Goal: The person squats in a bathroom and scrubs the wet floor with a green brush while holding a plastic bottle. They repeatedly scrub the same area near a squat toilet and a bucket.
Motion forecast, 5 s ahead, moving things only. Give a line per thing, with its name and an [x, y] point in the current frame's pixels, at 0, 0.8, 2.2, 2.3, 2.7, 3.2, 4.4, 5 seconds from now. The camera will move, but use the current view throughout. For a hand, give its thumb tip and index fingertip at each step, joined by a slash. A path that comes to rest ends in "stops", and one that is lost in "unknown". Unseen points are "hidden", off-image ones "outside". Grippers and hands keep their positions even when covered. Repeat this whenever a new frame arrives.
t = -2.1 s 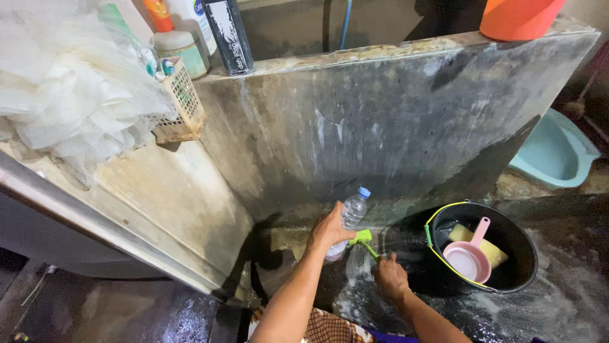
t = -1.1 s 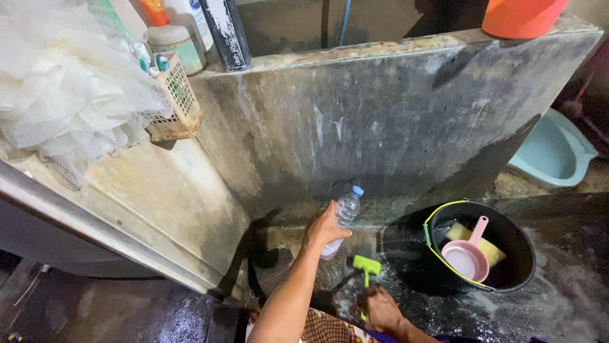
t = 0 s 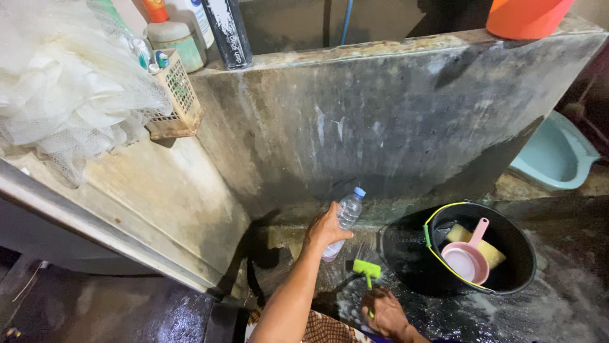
green scrub brush: [367, 275] [372, 276] [381, 235] [377, 239] [351, 264] [347, 246] [325, 249] [346, 272]
clear plastic bottle with blue cap: [344, 221] [344, 221] [339, 217] [337, 218] [333, 216] [331, 219] [319, 219] [320, 221]
left hand: [350, 238]/[331, 202] [350, 236]/[331, 199] [345, 234]/[328, 201] [342, 234]/[326, 202] [338, 232]/[324, 204] [337, 234]/[318, 200] [326, 234]/[312, 207] [327, 237]/[310, 206]
right hand: [365, 306]/[368, 306] [366, 316]/[367, 305] [376, 265]/[374, 253] [370, 272]/[369, 265] [355, 306]/[345, 295] [346, 279]/[343, 266] [333, 290]/[327, 279] [354, 320]/[355, 314]

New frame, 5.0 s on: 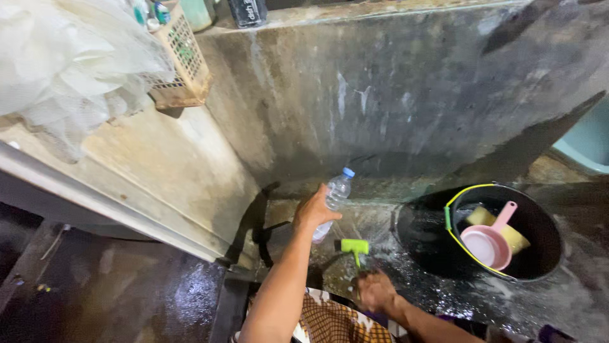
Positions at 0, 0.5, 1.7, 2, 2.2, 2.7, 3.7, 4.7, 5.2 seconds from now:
green scrub brush: [356, 252] [380, 214] [395, 249] [387, 255] [409, 233] [407, 244] [424, 241] [405, 218] [364, 254]
clear plastic bottle with blue cap: [333, 201] [343, 202] [348, 209] [349, 211] [352, 211] [349, 210] [349, 210] [349, 209] [337, 208]
left hand: [339, 218]/[323, 185] [348, 220]/[336, 189] [352, 225]/[337, 187] [353, 228]/[339, 189] [354, 230]/[342, 195] [353, 228]/[340, 191] [351, 229]/[338, 191] [352, 227]/[339, 190] [341, 226]/[327, 191]
right hand: [361, 301]/[363, 295] [376, 249]/[374, 239] [377, 278]/[384, 277] [362, 289]/[375, 282] [395, 264]/[393, 254] [384, 278]/[389, 273] [406, 282]/[407, 275] [392, 244]/[390, 241] [349, 305]/[355, 296]

